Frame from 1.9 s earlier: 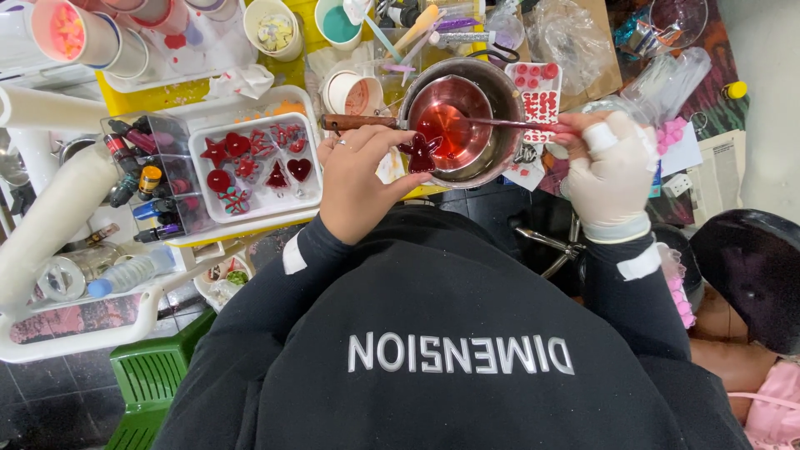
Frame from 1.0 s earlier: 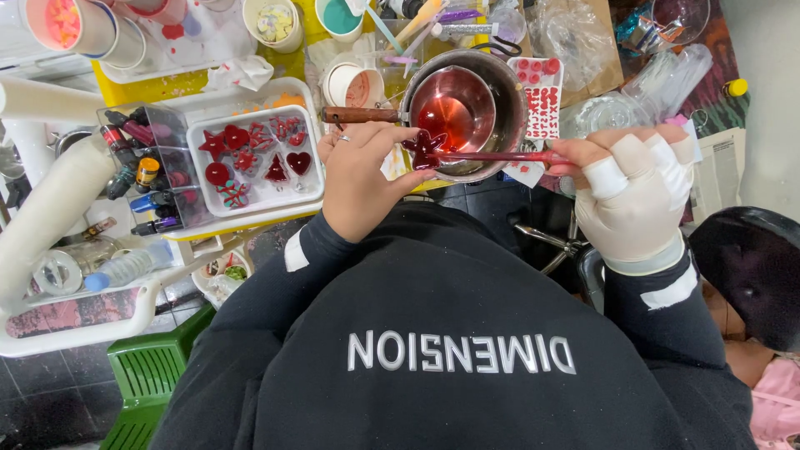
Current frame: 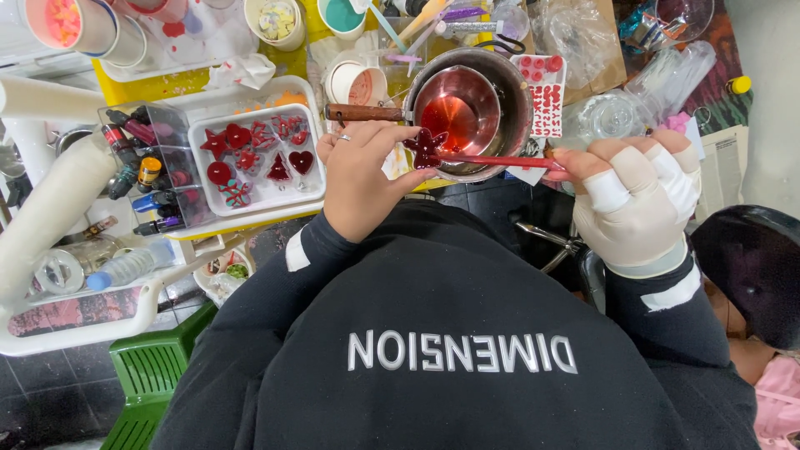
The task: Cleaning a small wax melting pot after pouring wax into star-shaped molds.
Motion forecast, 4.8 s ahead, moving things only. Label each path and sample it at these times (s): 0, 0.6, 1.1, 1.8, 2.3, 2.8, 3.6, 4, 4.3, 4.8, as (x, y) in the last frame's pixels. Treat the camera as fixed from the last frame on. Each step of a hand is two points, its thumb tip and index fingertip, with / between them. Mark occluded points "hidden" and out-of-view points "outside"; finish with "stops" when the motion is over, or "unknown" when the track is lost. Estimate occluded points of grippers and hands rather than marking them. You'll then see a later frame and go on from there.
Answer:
small red angel-shaped mold: (425, 148) (425, 148) (423, 149) (399, 159) (373, 168) (386, 167) stops
long red stirring spoon: (506, 160) (505, 163) (503, 162) (489, 164) (520, 128) (513, 132) (514, 136) (517, 138) (512, 135) (508, 124)
left hand: (432, 176)/(417, 132) (433, 177)/(416, 133) (431, 178)/(412, 133) (411, 181)/(391, 142) (380, 187)/(365, 155) (389, 183)/(381, 154) (353, 150)/(332, 139) (374, 125)/(375, 100) (387, 134)/(382, 107) (390, 147)/(386, 123)
right hand: (567, 158)/(565, 160) (549, 168)/(559, 163) (550, 164)/(560, 162) (539, 172)/(555, 166) (572, 130)/(577, 141) (564, 141)/(568, 144) (564, 141)/(567, 150) (564, 143)/(569, 150) (561, 143)/(568, 152) (525, 141)/(539, 136)

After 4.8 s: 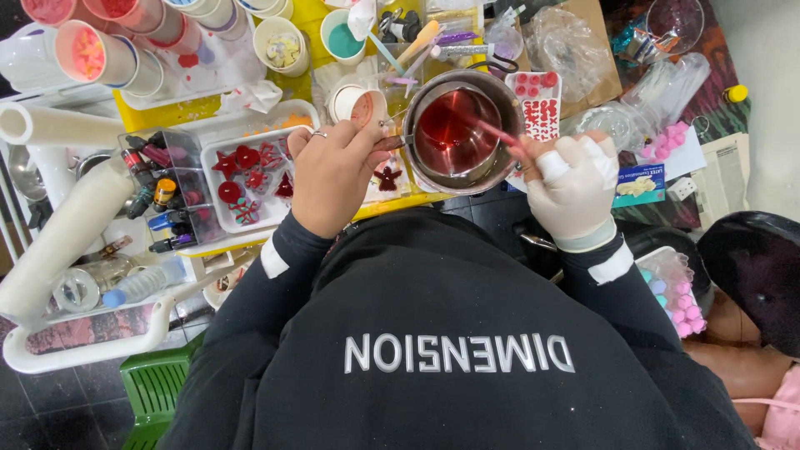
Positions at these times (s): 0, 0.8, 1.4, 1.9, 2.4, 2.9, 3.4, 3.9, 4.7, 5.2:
long red stirring spoon: (498, 132) (469, 161) (496, 154) (458, 176) (484, 162) (491, 172) (490, 177) (499, 159) (490, 160) (490, 157)
left hand: (385, 158)/(381, 136) (388, 154)/(380, 136) (385, 160)/(375, 141) (382, 163)/(372, 148) (379, 168)/(371, 149) (376, 165)/(370, 146) (379, 167)/(373, 148) (381, 165)/(374, 149) stops
right hand: (514, 148)/(527, 143) (494, 182)/(506, 178) (509, 174)/(518, 168) (480, 200)/(482, 189) (493, 187)/(502, 182) (510, 191)/(519, 184) (507, 192)/(513, 179) (556, 172)/(556, 170) (531, 177)/(528, 173) (526, 179)/(526, 174)

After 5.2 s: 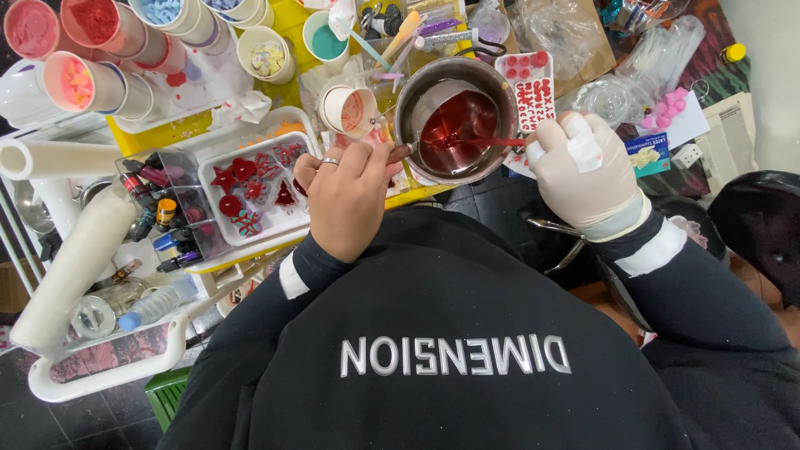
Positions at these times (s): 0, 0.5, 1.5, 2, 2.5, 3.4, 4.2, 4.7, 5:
small steel melting pot with wooden handle: (456, 127) (454, 126) (452, 126) (454, 124) (454, 123) (451, 122) (440, 122) (440, 115) (440, 115)
left hand: (397, 164)/(387, 146) (395, 165)/(388, 147) (395, 164)/(387, 142) (396, 163)/(386, 141) (396, 161)/(386, 139) (394, 163)/(384, 141) (372, 145)/(363, 129) (371, 142)/(354, 116) (374, 196)/(358, 184)
right hand: (539, 160)/(538, 154) (534, 160)/(532, 146) (533, 156)/(529, 140) (528, 157)/(525, 136) (541, 150)/(535, 132) (539, 154)/(530, 133) (558, 146)/(559, 135) (549, 143)/(554, 131) (552, 140)/(555, 128)

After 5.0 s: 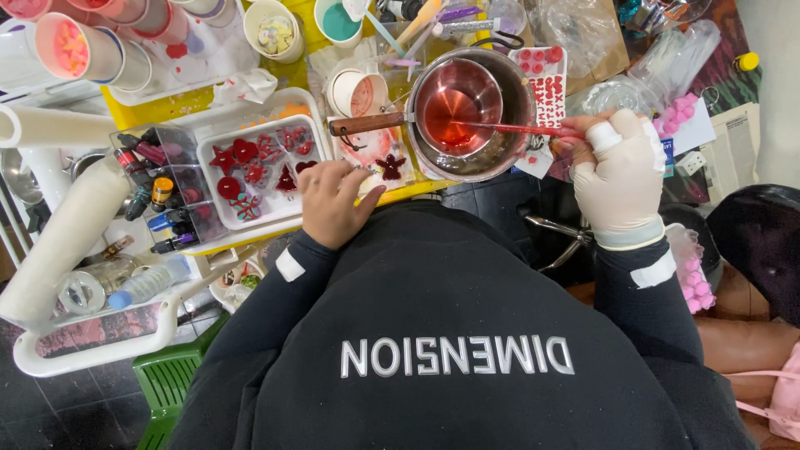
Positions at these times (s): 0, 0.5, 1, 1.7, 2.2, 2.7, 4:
small red angel-shaped mold: (390, 167) (390, 167) (390, 170) (422, 181) (441, 159) (425, 161) (418, 166)
long red stirring spoon: (519, 127) (517, 135) (519, 134) (550, 117) (529, 163) (513, 168) (504, 170)
left hand: (380, 187)/(365, 174) (391, 187)/(384, 146) (395, 187)/(384, 155) (430, 200)/(417, 158) (450, 187)/(432, 135) (438, 184)/(421, 138) (434, 186)/(417, 144)
right hand: (568, 142)/(572, 130) (556, 143)/(562, 135) (557, 144)/(566, 136) (602, 128)/(606, 118) (591, 160)/(598, 152) (574, 163)/(579, 151) (579, 165)/(572, 164)

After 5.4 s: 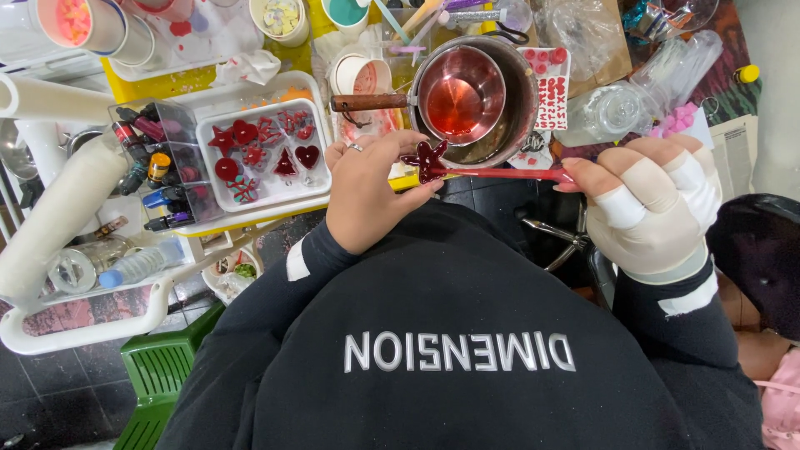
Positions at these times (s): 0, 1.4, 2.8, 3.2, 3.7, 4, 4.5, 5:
small red angel-shaped mold: (428, 161) (401, 165) (393, 161) stops
long red stirring spoon: (510, 174) (538, 136) (525, 128) (526, 124) (511, 130) (502, 124) (504, 113) (516, 140)
small steel melting pot with wooden handle: (461, 94) (461, 94) (461, 94) (461, 94) (464, 110) stops
left hand: (436, 185)/(419, 142) (410, 187)/(396, 143) (392, 181)/(379, 140) (354, 136)/(337, 117) (387, 130)/(377, 112) (380, 139)/(383, 113) stops
right hand: (566, 175)/(568, 169) (602, 135)/(602, 145) (580, 137)/(582, 136) (579, 134)/(584, 136) (557, 143)/(568, 146) (532, 150)/(544, 130) (533, 136)/(535, 129) (537, 156)/(538, 139)

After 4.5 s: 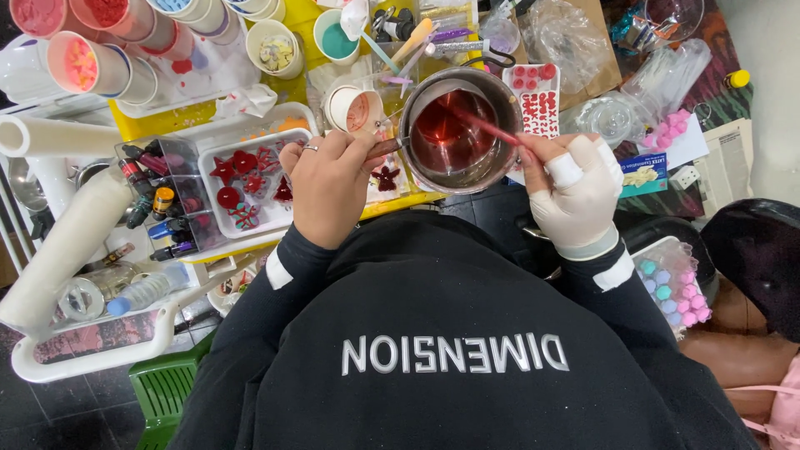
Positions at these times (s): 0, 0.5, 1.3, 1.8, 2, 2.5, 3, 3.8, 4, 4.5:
long red stirring spoon: (490, 129) (504, 153) (506, 141) (479, 156) (502, 138) (515, 148) (510, 134) (491, 156) (490, 157) (512, 142)
right hand: (519, 149)/(520, 142) (525, 168)/(524, 152) (518, 170)/(519, 158) (507, 174)/(507, 155) (521, 161)/(523, 146) (534, 166)/(546, 151) (531, 157)/(542, 140) (508, 183)/(514, 165) (515, 172)/(521, 155) (526, 171)/(533, 157)

